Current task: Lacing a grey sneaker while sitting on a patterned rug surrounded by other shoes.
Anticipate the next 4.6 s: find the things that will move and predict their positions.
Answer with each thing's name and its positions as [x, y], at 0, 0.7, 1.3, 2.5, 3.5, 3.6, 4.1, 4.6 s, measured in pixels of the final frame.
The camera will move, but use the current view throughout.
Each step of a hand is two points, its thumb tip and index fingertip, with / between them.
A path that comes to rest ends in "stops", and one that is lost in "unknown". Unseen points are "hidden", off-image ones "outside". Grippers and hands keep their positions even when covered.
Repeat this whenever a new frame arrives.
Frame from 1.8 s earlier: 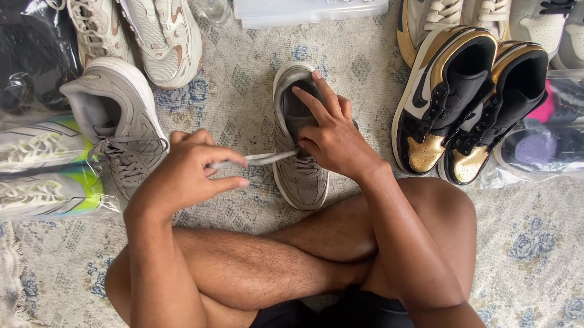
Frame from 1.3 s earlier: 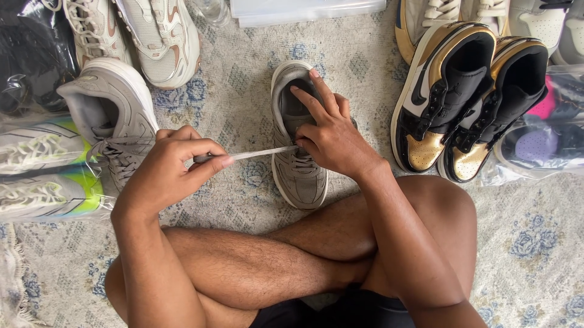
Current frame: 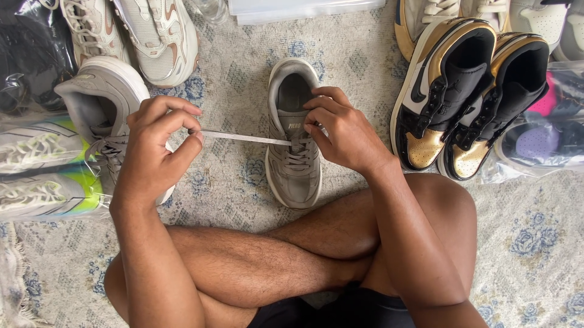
grey shoelace: [251, 139] [289, 153] [295, 153] [294, 152] [293, 148] [294, 146] [308, 132] [319, 119]
left hand: [199, 136]/[198, 140] [267, 143]/[274, 113] [285, 145]/[284, 128] [266, 138]/[266, 104] [274, 154]/[272, 153] [274, 154]/[271, 154] [272, 154]/[270, 153] [269, 148]/[270, 154]
right hand: [308, 127]/[314, 126] [295, 140]/[295, 135] [298, 135]/[301, 132] [302, 136]/[298, 134] [304, 132]/[302, 132] [306, 132]/[305, 130] [334, 118]/[333, 119] [371, 91]/[368, 82]

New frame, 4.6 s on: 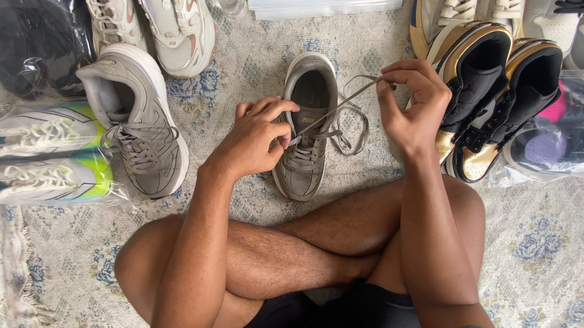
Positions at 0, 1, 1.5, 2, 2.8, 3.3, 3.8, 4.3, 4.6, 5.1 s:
grey sneaker: [306, 127] [304, 127] [304, 128] [303, 127] [305, 127] [307, 125] [301, 152] [293, 235] [293, 194] [307, 137]
grey shoelace: [330, 117] [304, 147] [307, 143] [303, 145] [307, 147] [315, 136] [301, 185] [259, 233] [286, 146] [307, 142]
left hand: [279, 145]/[280, 150] [292, 143]/[285, 143] [290, 138]/[295, 122] [298, 152]/[296, 129] [301, 150]/[296, 133] [304, 146]/[298, 133] [308, 151]/[298, 143] [280, 205]/[281, 209] [265, 165]/[254, 167] [298, 140]/[291, 120]
right hand: [383, 90]/[380, 81] [310, 130]/[312, 128] [321, 133]/[322, 132] [305, 134]/[313, 137] [312, 134]/[323, 139] [329, 127]/[347, 145] [281, 189]/[290, 215] [190, 199]/[222, 232] [296, 143]/[311, 155] [318, 115]/[317, 102]

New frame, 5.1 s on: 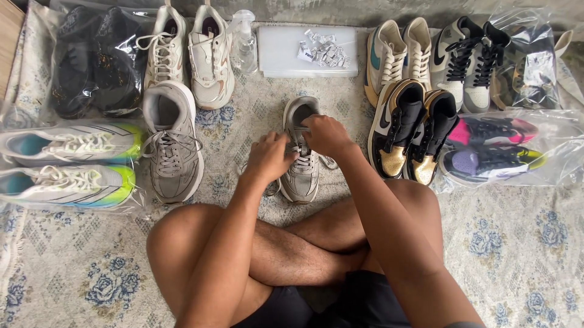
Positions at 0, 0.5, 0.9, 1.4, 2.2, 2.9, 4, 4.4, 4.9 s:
grey sneaker: [300, 151] [303, 147] [304, 146] [304, 147] [302, 144] [303, 142] [303, 144] [303, 138] [305, 134]
grey shoelace: [300, 157] [304, 152] [304, 153] [310, 151] [306, 148] [307, 149] [311, 149] [305, 149] [303, 153]
left hand: [294, 155]/[288, 143] [293, 149]/[291, 155] [291, 149]/[291, 149] [304, 129]/[303, 117] [308, 133]/[304, 131] [306, 134]/[305, 134] [298, 152]/[304, 135] [293, 150]/[302, 131] [293, 150]/[285, 148]
right hand: [308, 135]/[306, 129] [306, 130]/[307, 130] [308, 131]/[308, 127] [321, 141]/[327, 136] [315, 148]/[320, 145] [322, 155]/[320, 156] [321, 137]/[325, 132] [308, 133]/[310, 125] [301, 132]/[308, 128]

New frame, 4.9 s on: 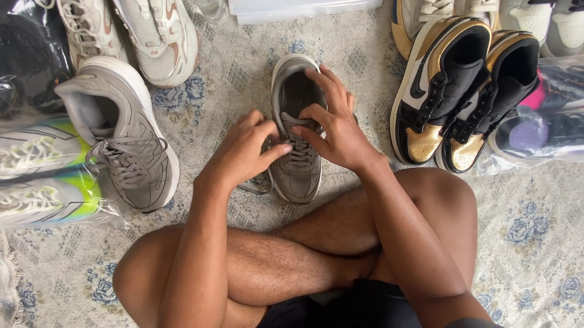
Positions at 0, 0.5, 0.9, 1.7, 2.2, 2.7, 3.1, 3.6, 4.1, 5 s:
grey shoelace: [297, 150] [300, 149] [295, 147] [305, 147] [308, 145] [313, 149] [313, 157] [317, 162] [309, 167] [290, 169]
left hand: [283, 148]/[273, 142] [286, 153]/[283, 158] [275, 152]/[274, 151] [299, 128]/[295, 120] [296, 124]/[292, 118] [297, 124]/[293, 115] [310, 165]/[318, 147] [316, 167]/[312, 171] [286, 173]/[284, 147] [238, 188]/[234, 197]
right hand: [293, 127]/[303, 119] [297, 125]/[303, 119] [295, 126]/[302, 119] [322, 140]/[324, 131] [329, 144]/[327, 142] [337, 142]/[334, 143] [329, 155]/[330, 158] [325, 164]/[331, 166] [324, 173]/[329, 175] [340, 159]/[341, 167]

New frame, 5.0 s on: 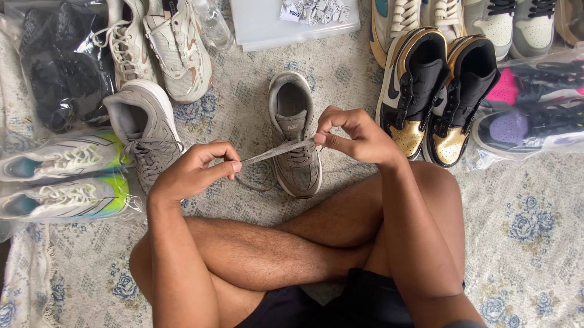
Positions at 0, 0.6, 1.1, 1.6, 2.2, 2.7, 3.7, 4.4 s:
grey shoelace: [279, 151] [289, 154] [274, 156] [276, 165] [297, 144] [302, 138] [306, 157] [305, 156]
left hand: [239, 169]/[236, 176] [286, 158]/[287, 160] [240, 166]/[242, 173] [241, 182]/[240, 189] [288, 148]/[287, 152] [304, 147]/[304, 139] [297, 140]/[299, 133] [300, 140]/[299, 136]
right hand: [319, 140]/[321, 147] [292, 156]/[296, 160] [305, 148]/[307, 152] [309, 151]/[310, 148] [307, 118]/[311, 133] [314, 125]/[310, 123] [316, 139]/[315, 138] [311, 139]/[309, 136]

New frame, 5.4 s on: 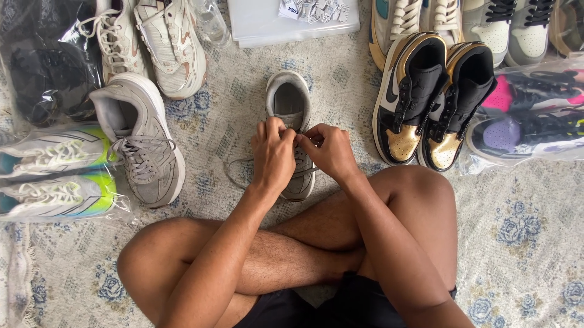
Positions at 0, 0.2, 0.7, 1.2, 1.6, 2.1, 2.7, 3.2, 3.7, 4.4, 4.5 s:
grey shoelace: [299, 150] [299, 149] [288, 143] [270, 143] [256, 143] [294, 153] [299, 151] [299, 150] [308, 148] [301, 145] [301, 146]
left hand: [289, 142]/[290, 143] [289, 143]/[289, 144] [269, 139]/[272, 146] [217, 153]/[216, 151] [182, 156]/[184, 156] [289, 139]/[290, 132] [294, 143]/[292, 140] [292, 143]/[292, 139] [288, 139]/[287, 139] [293, 143]/[292, 140] [294, 142]/[292, 140]
right hand: [301, 140]/[306, 140] [299, 140]/[308, 141] [300, 140]/[307, 140] [303, 142]/[310, 141] [300, 142]/[309, 140] [298, 141]/[308, 139] [306, 146]/[305, 143] [303, 146]/[307, 145] [323, 132]/[321, 127] [305, 146]/[307, 142] [307, 145]/[308, 143]

